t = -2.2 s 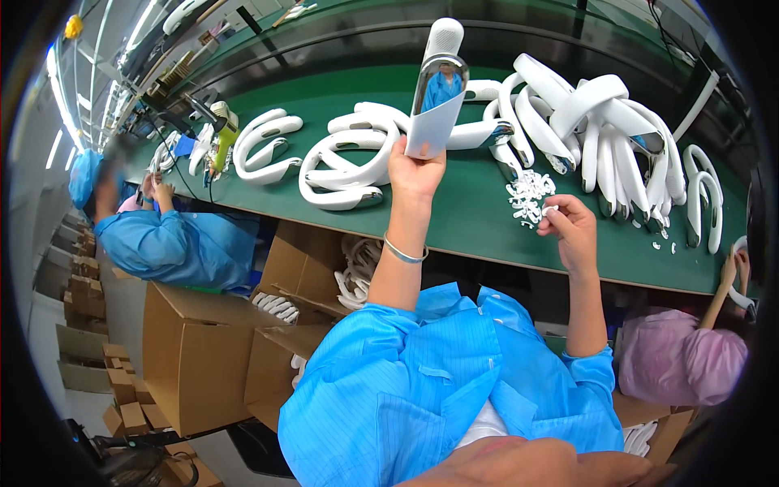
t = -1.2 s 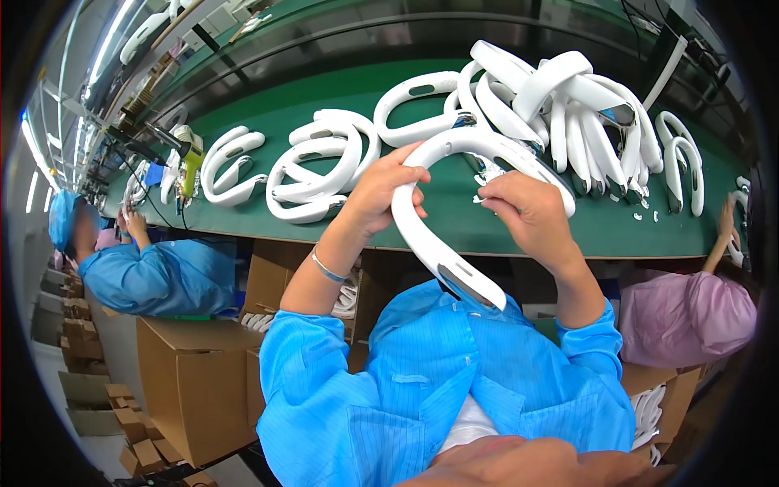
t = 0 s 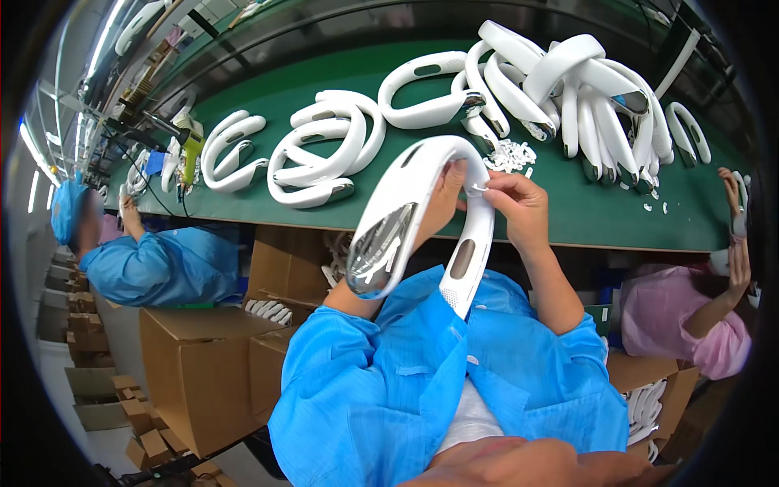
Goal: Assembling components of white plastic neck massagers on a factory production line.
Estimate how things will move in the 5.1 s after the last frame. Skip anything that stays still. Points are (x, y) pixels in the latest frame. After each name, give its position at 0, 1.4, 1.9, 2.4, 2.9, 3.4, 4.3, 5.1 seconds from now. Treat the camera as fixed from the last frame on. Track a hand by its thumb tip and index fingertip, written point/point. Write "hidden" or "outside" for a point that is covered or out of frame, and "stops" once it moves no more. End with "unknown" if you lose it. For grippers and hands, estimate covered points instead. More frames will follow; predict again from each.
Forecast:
white neck massager: (432, 161) (510, 234) (495, 197) (558, 184) (707, 168) (689, 156) stops
white neck massager: (349, 140) (349, 140) (349, 140) (349, 140) (349, 140) (349, 140) (318, 117) (314, 48)
left hand: (463, 165)/(469, 169) (499, 239)/(483, 183) (501, 237)/(505, 222) (537, 214)/(540, 203) (485, 143)/(489, 124) (287, 168)/(272, 156) (323, 158)/(308, 144) (302, 110)/(336, 105)
right hand: (488, 198)/(488, 188) (507, 233)/(505, 212) (532, 232)/(524, 214) (544, 296)/(563, 267) (673, 201)/(695, 187) (688, 209)/(696, 189) (547, 168)/(541, 153) (549, 166)/(548, 152)

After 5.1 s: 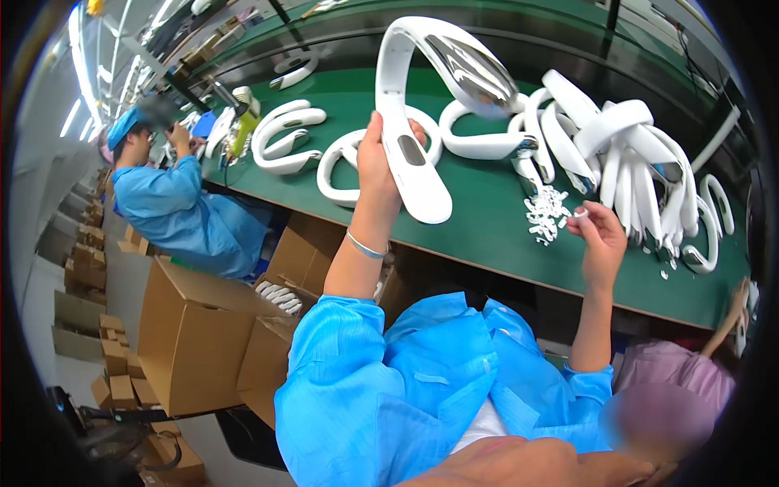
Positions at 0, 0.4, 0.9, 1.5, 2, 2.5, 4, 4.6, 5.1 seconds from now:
white neck massager: (402, 61) (446, 103) (493, 196) (537, 192) (540, 208) (553, 221) (629, 214) (637, 275) (633, 257)
small white plastic cover: (581, 214) (571, 201) (554, 194) (542, 200) hidden hidden hidden hidden hidden
left hand: (377, 115)/(410, 119) (459, 136)/(476, 136) (498, 195)/(502, 197) (527, 224)/(534, 224) (530, 236)/(535, 219) (536, 232)/(543, 228) (620, 223)/(621, 214) (603, 273)/(622, 255) (601, 279)/(623, 243)
right hand: (586, 220)/(587, 207) (580, 210)/(580, 200) (558, 206)/(555, 194) (546, 213)/(547, 204) (538, 225)/(539, 206) (549, 240)/(548, 221) (616, 356)/(625, 305) (607, 274)/(621, 248) (611, 265)/(622, 244)

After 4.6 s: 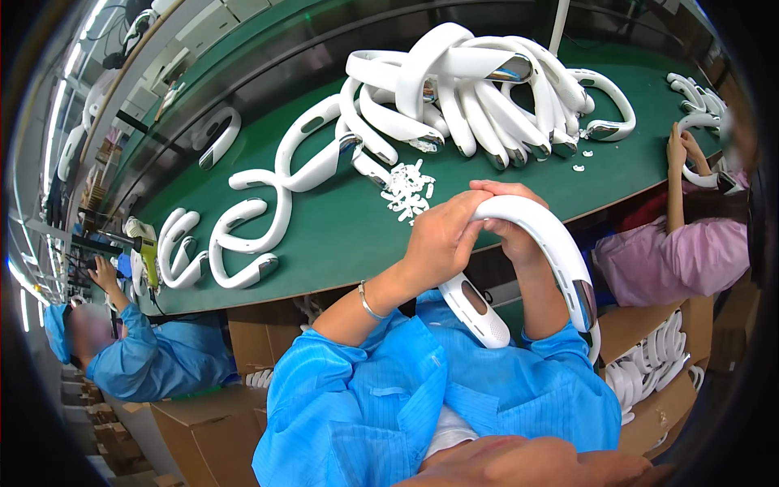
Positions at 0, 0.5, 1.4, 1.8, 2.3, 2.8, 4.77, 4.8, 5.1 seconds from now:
white neck massager: (511, 213) (499, 195) (495, 102) (598, 72) (628, 95) (620, 92) stops
white neck massager: (226, 136) (226, 136) (226, 136) (226, 136) (270, 102) (271, 78) (172, 252) (172, 249) (167, 228)
small white plastic cover: hidden hidden hidden hidden hidden hidden (307, 118) (311, 122) (334, 144)
left hand: (481, 225)/(490, 197) (484, 231)/(485, 184) (489, 107)/(477, 68) (296, 94)/(289, 82) (257, 136)/(257, 116) (276, 111)/(268, 100) (248, 179)/(258, 158) (243, 182)/(253, 162) (220, 211)/(227, 203)
right hand: (484, 226)/(488, 188) (486, 213)/(491, 182) (597, 204)/(620, 178) (620, 120)/(643, 118) (630, 140)/(628, 122) (492, 183)/(486, 170) (308, 126)/(302, 123) (312, 128)/(307, 125) (345, 148)/(334, 142)

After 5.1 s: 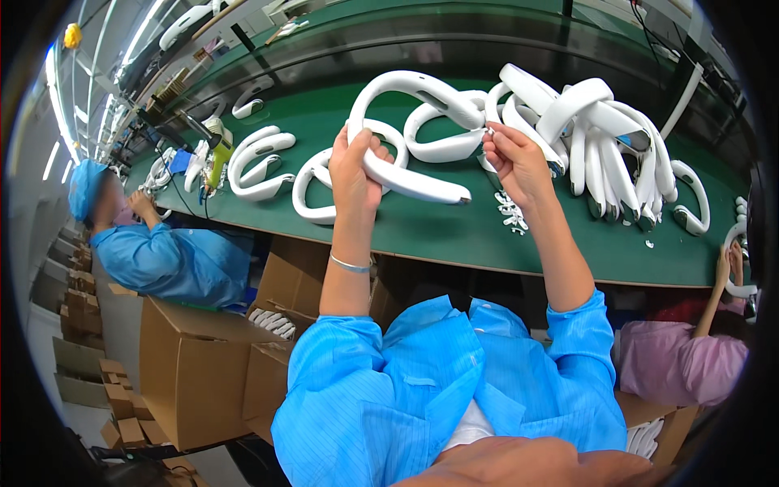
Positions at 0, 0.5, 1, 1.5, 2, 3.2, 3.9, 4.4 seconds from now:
white neck massager: (371, 107) (439, 144) (466, 152) (445, 180) (477, 172) (514, 214) (495, 174) (708, 155)
small white plastic cover: (489, 130) (440, 178) (462, 193) (474, 194) (487, 214) (495, 234) hidden hidden
left hand: (364, 135)/(368, 132) (414, 177)/(446, 176) (440, 192)/(467, 192) (459, 200)/(471, 196) (472, 214)/(476, 197) (498, 241)/(496, 211) (510, 204)/(509, 194) (564, 166)/(563, 143)
right hand: (499, 138)/(488, 129) (455, 189)/(450, 183) (472, 198)/(470, 195) (484, 197)/(475, 187) (500, 213)/(498, 201) (513, 238)/(506, 228) (568, 308)/(560, 246) (691, 245)/(695, 243)

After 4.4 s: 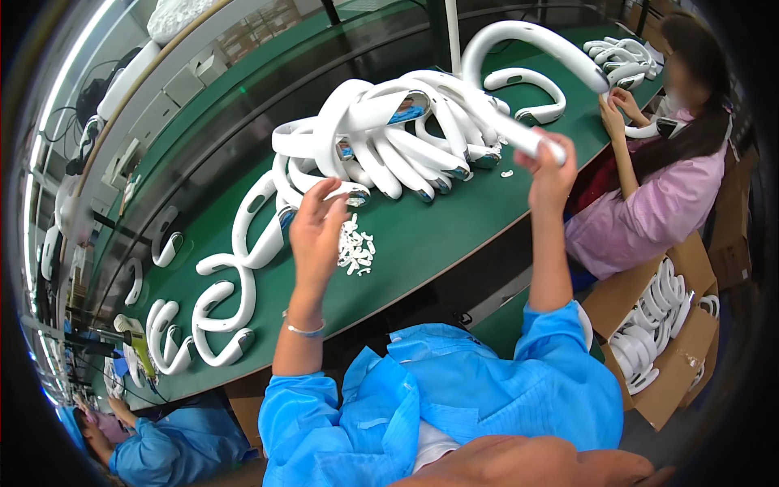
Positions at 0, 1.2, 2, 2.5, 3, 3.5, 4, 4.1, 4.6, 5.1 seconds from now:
white neck massager: (477, 61) hidden (441, 99) (441, 99) hidden hidden hidden hidden hidden hidden
white neck massager: (164, 243) (182, 244) (229, 268) (281, 244) (290, 241) (310, 247) (292, 232) (287, 233) (317, 288) (309, 239)
small white plastic cover: hidden hidden (354, 221) (296, 263) (293, 273) (293, 291) hidden hidden hidden hidden
left hand: (341, 206)/(333, 182) (173, 247)/(177, 254) (246, 293)/(247, 277) (291, 287)/(292, 262) (300, 292)/(295, 267) (306, 298)/(292, 271) (285, 260)/(301, 255) (285, 263)/(296, 258) (307, 286)/(300, 273) (290, 284)/(300, 274)
right hand: (543, 146)/(548, 138) (371, 256)/(359, 242) (361, 225)/(351, 217) (300, 262)/(292, 259) (303, 271)/(295, 270) (301, 289)/(300, 286) (285, 262)/(288, 260) (288, 256)/(292, 256) (294, 278)/(287, 257) (314, 276)/(307, 257)

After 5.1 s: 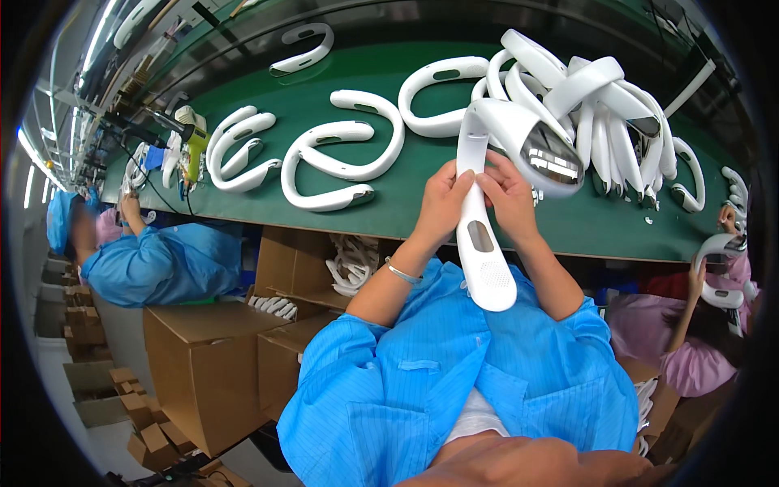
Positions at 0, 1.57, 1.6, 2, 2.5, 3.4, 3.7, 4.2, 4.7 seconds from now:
white neck massager: (477, 140) (693, 175) stops
white neck massager: (310, 54) (353, 41) (354, 39) (335, 26) (257, 68) (347, 88) (377, 98) (461, 171) (453, 124)
small white plastic cover: hidden hidden hidden hidden hidden (562, 168) (554, 160) (591, 142) (527, 157)
left hand: (470, 175)/(483, 172) (330, 60)/(329, 48) (333, 59)/(333, 45) (344, 50)/(323, 40) (263, 100)/(269, 94) (374, 107)/(389, 110) (407, 126)/(400, 133) (464, 175)/(487, 183) (446, 177)/(453, 166)
right hand: (483, 180)/(482, 158) (671, 222)/(673, 218) (653, 219)/(654, 212) (538, 188)/(532, 174) (549, 173)/(540, 162) (568, 179)/(563, 164) (561, 170)/(553, 161) (600, 145)/(591, 144) (556, 124)/(552, 118)

